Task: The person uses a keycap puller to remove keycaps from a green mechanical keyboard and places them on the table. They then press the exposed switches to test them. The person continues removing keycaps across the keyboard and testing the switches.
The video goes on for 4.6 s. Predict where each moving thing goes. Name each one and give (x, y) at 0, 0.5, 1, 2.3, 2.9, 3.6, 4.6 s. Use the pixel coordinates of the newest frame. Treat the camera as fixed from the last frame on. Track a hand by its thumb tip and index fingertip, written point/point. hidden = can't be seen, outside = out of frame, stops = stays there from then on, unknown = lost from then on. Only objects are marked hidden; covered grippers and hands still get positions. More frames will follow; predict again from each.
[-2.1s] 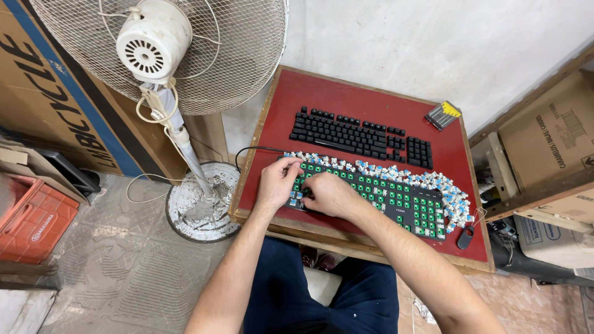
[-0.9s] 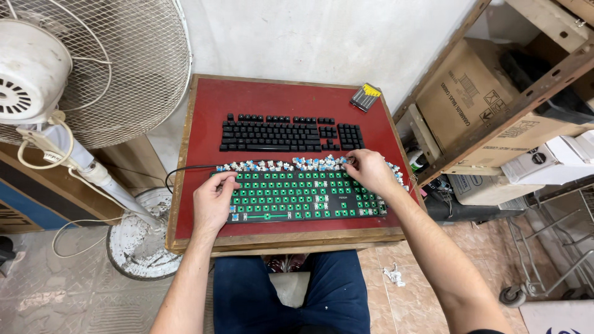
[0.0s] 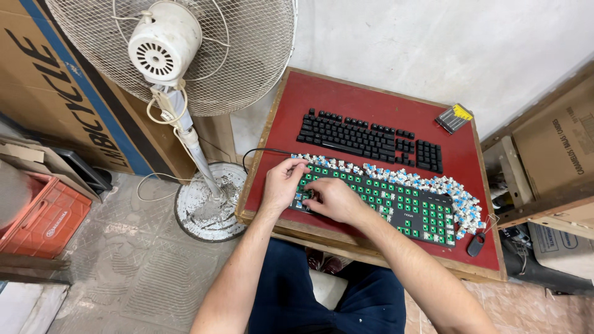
small metal puller tool: (307, 194) (302, 195) (361, 193) (338, 198) (304, 204) (308, 203) (458, 192)
blue and white key switch: (299, 197) (297, 197) (355, 191) hidden hidden hidden hidden
blue and white key switch: (299, 204) (299, 204) (299, 204) (299, 204) (298, 205) (302, 202) (452, 190)
right hand: (307, 202)/(304, 191) (304, 203)/(305, 195) (359, 198)/(359, 186) (337, 206)/(332, 191) (304, 213)/(303, 202) (306, 208)/(304, 198) (452, 196)/(458, 183)

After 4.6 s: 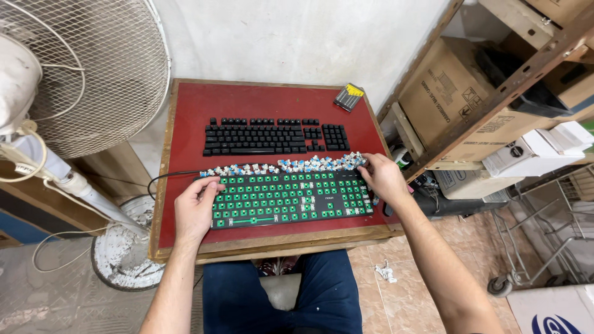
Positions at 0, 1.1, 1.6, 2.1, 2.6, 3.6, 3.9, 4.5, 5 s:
small metal puller tool: (365, 163) (217, 216) (216, 220) (282, 188) (371, 164) (240, 206) (211, 213) (202, 222) (220, 211)
blue and white key switch: hidden (212, 219) (210, 221) (273, 189) (365, 164) hidden hidden hidden hidden
left hand: (213, 185)/(219, 178) (198, 188)/(204, 182) (202, 189)/(209, 183) (211, 193)/(218, 187) (213, 192)/(220, 186) (202, 187)/(209, 181) (178, 183)/(199, 177) (170, 184)/(197, 177) (187, 185)/(203, 180)
right hand: (361, 168)/(362, 155) (214, 227)/(212, 211) (216, 227)/(215, 217) (281, 196)/(280, 183) (365, 167)/(369, 158) (239, 215)/(233, 201) (209, 223)/(203, 209) (203, 229)/(202, 218) (219, 219)/(216, 208)

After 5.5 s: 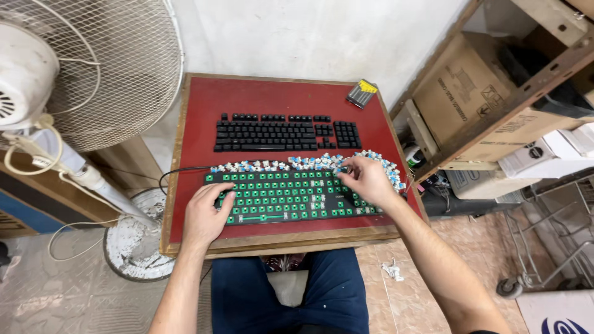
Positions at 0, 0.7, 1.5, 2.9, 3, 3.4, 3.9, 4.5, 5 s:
small metal puller tool: (345, 170) (395, 156) hidden (389, 139) stops
left hand: (231, 194)/(233, 186) (236, 192)/(237, 186) (306, 204)/(291, 180) (301, 206)/(290, 178) (300, 206)/(290, 178) (301, 203)/(289, 177) (294, 210)/(304, 210) (239, 220)/(292, 185) (326, 268)/(330, 201)
right hand: (341, 176)/(342, 166) (391, 160)/(395, 152) (324, 190)/(329, 179) (385, 139)/(389, 142) (383, 142)/(388, 143) (389, 138)/(387, 143) (380, 212)/(352, 203) (446, 224)/(393, 189) (339, 268)/(341, 203)

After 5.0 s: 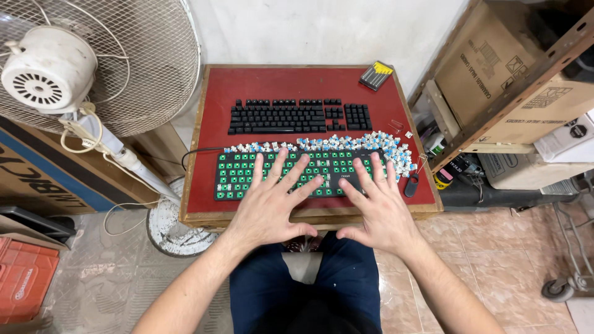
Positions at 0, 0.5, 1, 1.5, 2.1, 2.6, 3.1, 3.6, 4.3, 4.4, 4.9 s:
left hand: (320, 240)/(324, 177) (319, 233)/(325, 178) (311, 248)/(293, 248) (293, 235)/(274, 249) (216, 195)/(265, 151) (313, 244)/(328, 174) (307, 229)/(333, 165) (317, 203)/(317, 161) (334, 175)/(333, 161) (348, 163)/(347, 153) (368, 152)/(366, 145)
right hand: (334, 241)/(337, 180) (331, 233)/(332, 179) (345, 245)/(354, 241) (359, 229)/(369, 242) (452, 200)/(396, 151) (332, 246)/(331, 176) (340, 232)/(331, 166) (337, 223)/(334, 167) (344, 184)/(347, 173) (344, 184)/(347, 174) (350, 182)/(351, 178)

